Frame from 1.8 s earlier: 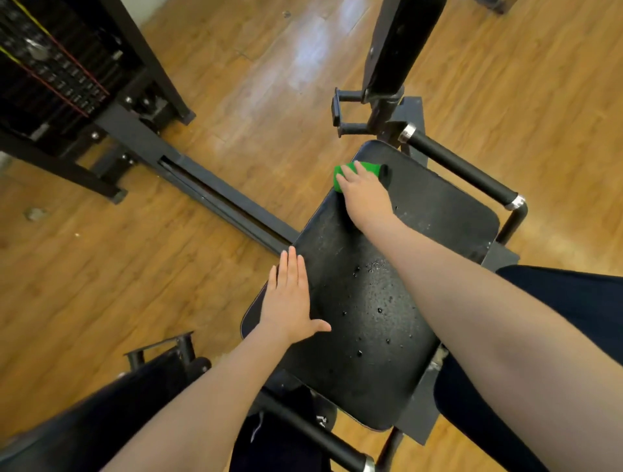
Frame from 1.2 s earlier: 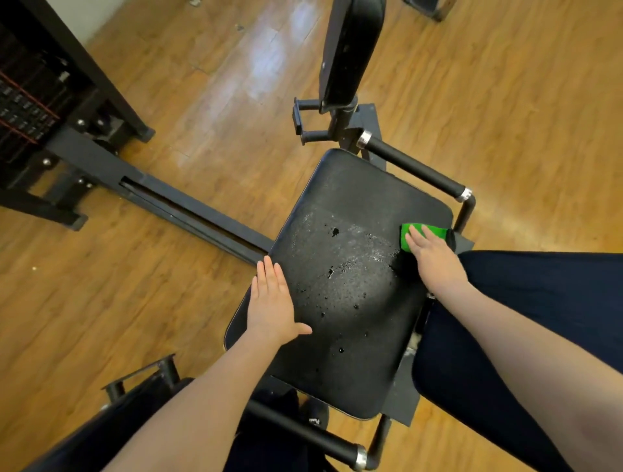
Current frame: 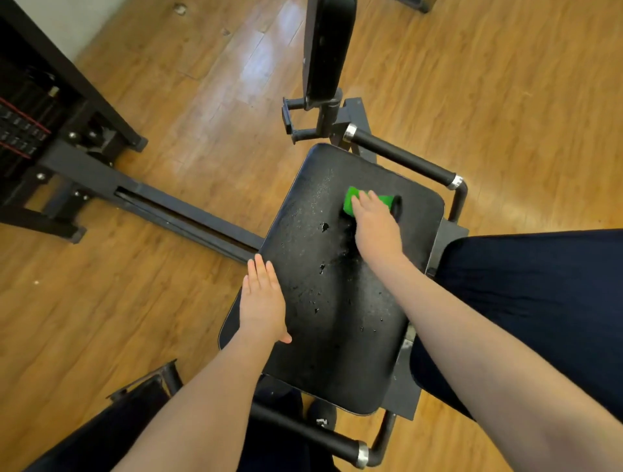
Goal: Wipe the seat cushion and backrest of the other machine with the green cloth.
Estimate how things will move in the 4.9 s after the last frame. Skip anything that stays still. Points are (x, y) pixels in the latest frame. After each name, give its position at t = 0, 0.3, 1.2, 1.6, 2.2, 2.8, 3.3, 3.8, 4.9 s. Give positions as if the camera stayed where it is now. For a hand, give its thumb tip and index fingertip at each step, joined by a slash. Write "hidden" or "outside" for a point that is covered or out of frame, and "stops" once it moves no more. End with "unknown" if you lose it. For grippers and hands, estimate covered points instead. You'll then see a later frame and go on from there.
green cloth with black trim: (371, 203) (304, 197) (383, 235) (301, 223) (413, 277) (296, 227) (356, 263) (413, 293) (386, 308)
left hand: (289, 333)/(266, 259) (284, 334)/(264, 258) (290, 335)/(266, 258) (286, 335)/(263, 259) (290, 335)/(265, 258) (291, 341)/(252, 279) (286, 354)/(245, 288) (289, 352)/(240, 293) (284, 349)/(235, 297)
right hand: (365, 216)/(357, 187) (295, 210)/(284, 185) (376, 242)/(368, 216) (292, 239)/(282, 213) (402, 292)/(396, 266) (288, 239)/(276, 214) (351, 280)/(336, 254) (400, 311)/(399, 284) (379, 326)/(367, 294)

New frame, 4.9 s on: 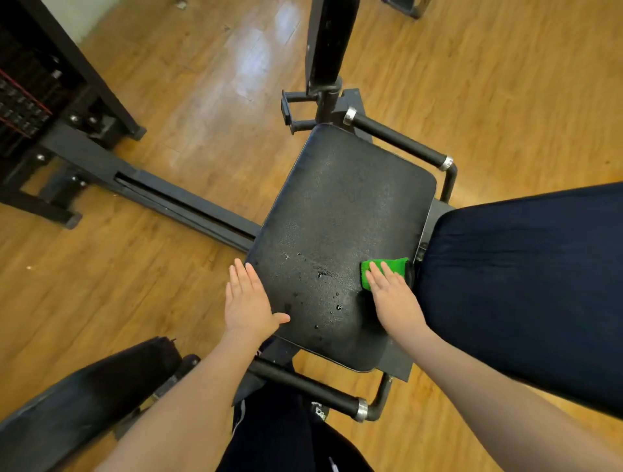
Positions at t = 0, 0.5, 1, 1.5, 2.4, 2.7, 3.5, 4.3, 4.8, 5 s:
green cloth with black trim: (386, 272) (384, 274) (294, 241) (375, 294) (276, 244) (291, 262) (333, 289) (372, 327) (279, 278) (255, 275)
left hand: (290, 311)/(244, 261) (294, 316)/(243, 268) (290, 316)/(233, 270) (284, 321)/(241, 281) (284, 331)/(239, 286) (281, 330)/(237, 285) (279, 328)/(229, 291) (272, 328)/(226, 293) (267, 333)/(226, 297) (253, 338)/(222, 305)
right hand: (380, 289)/(367, 261) (379, 283)/(367, 257) (289, 260)/(275, 235) (374, 314)/(357, 280) (273, 257)/(255, 233) (288, 280)/(271, 259) (337, 308)/(317, 279) (385, 380)/(356, 343) (282, 297)/(262, 274) (251, 294)/(234, 274)

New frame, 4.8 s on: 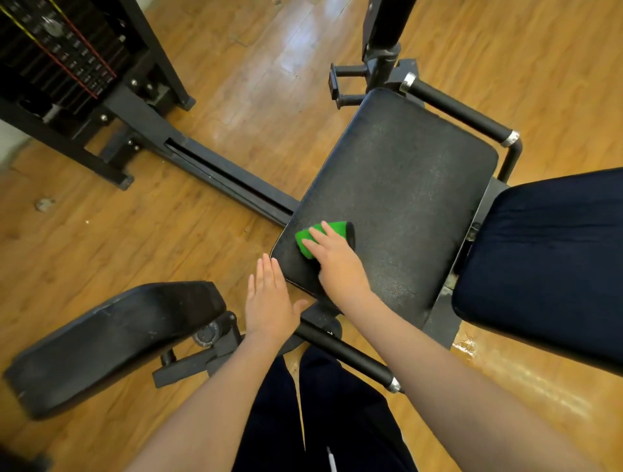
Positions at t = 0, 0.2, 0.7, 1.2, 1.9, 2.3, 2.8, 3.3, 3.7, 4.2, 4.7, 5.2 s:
green cloth with black trim: (324, 237) (298, 234) (412, 316) (302, 235) (387, 298) (359, 277) (315, 261) (413, 294) (417, 221) (414, 101) (378, 111) (347, 155)
left hand: (306, 292)/(269, 252) (292, 296)/(264, 259) (315, 298)/(269, 258) (313, 298)/(269, 259) (320, 305)/(268, 259) (320, 305)/(269, 260) (311, 311)/(260, 266) (325, 274)/(290, 234) (332, 234)/(305, 202) (327, 236)/(302, 219) (322, 238)/(302, 216) (322, 238)/(303, 215)
right hand: (326, 257)/(307, 232) (294, 252)/(278, 231) (423, 366)/(394, 329) (309, 252)/(286, 234) (403, 339)/(371, 316) (367, 310)/(344, 284) (318, 309)/(296, 283) (414, 328)/(390, 295) (407, 233)/(403, 209) (417, 111)/(402, 89) (375, 122)/(363, 104) (342, 169)/(325, 149)

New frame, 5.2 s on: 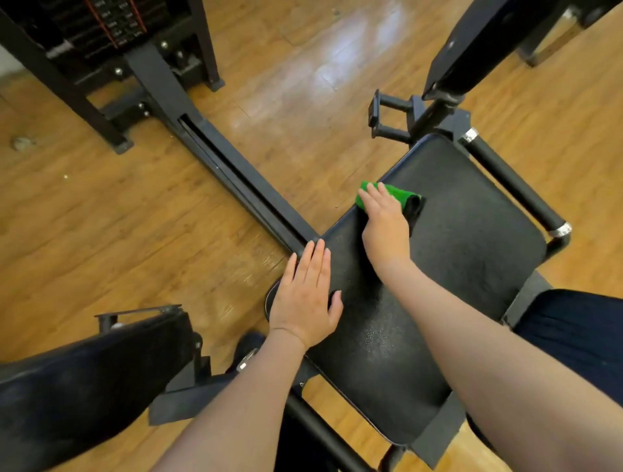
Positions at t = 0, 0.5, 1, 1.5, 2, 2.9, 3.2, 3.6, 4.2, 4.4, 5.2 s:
green cloth with black trim: (388, 200) (352, 243) (305, 277) (307, 280) (351, 230) (420, 175) (345, 268) (308, 305) (444, 177) (456, 171) (454, 169)
left hand: (335, 289)/(318, 254) (343, 327)/(279, 308) (386, 372)/(295, 343) (387, 363)/(301, 342) (405, 357)/(311, 357) (408, 354)/(312, 350) (411, 355)/(312, 352) (406, 354)/(309, 347) stops
right hand: (378, 214)/(364, 185) (348, 270)/(324, 242) (310, 305)/(278, 297) (313, 298)/(273, 296) (372, 247)/(334, 247) (426, 197)/(397, 173) (352, 286)/(314, 276) (312, 339)/(281, 329) (460, 199)/(423, 184) (453, 193)/(434, 171) (465, 193)/(437, 167)

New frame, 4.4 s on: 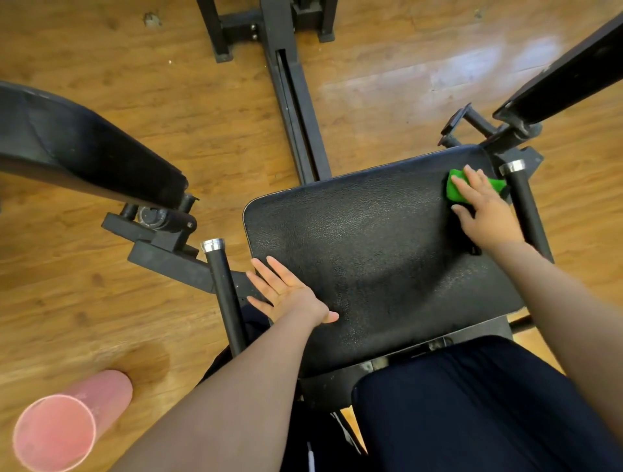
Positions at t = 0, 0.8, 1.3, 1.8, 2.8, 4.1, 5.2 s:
green cloth with black trim: (474, 187) (475, 186) (360, 225) (274, 247) (487, 202) (317, 253) (354, 270)
left hand: (340, 313)/(263, 259) (338, 313)/(263, 258) (341, 312)/(268, 257) (309, 310)/(249, 272) (321, 317)/(265, 256) (311, 325)/(256, 275) (317, 333)/(275, 261)
right hand: (460, 206)/(455, 178) (472, 213)/(461, 177) (349, 245)/(336, 211) (262, 274)/(243, 250) (491, 229)/(475, 192) (296, 269)/(290, 232) (365, 300)/(343, 286)

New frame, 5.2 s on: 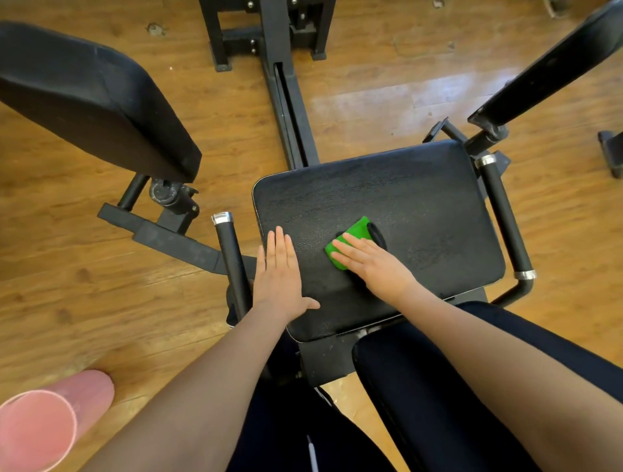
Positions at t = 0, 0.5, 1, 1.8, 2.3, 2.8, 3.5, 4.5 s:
green cloth with black trim: (353, 241) (464, 227) (484, 221) (416, 251) (313, 291) (317, 316) (406, 282) (494, 243)
left hand: (320, 299)/(282, 231) (336, 294)/(303, 228) (336, 295)/(303, 229) (303, 303)/(311, 228) (262, 293)/(297, 228) (271, 288)/(303, 228) (307, 265)/(350, 208) (305, 264)/(347, 207)
right hand: (364, 267)/(342, 258) (466, 252)/(447, 218) (483, 244)/(475, 207) (402, 262)/(410, 227) (272, 326)/(286, 288) (284, 366)/(288, 316) (384, 295)/(402, 265) (478, 257)/(496, 228)

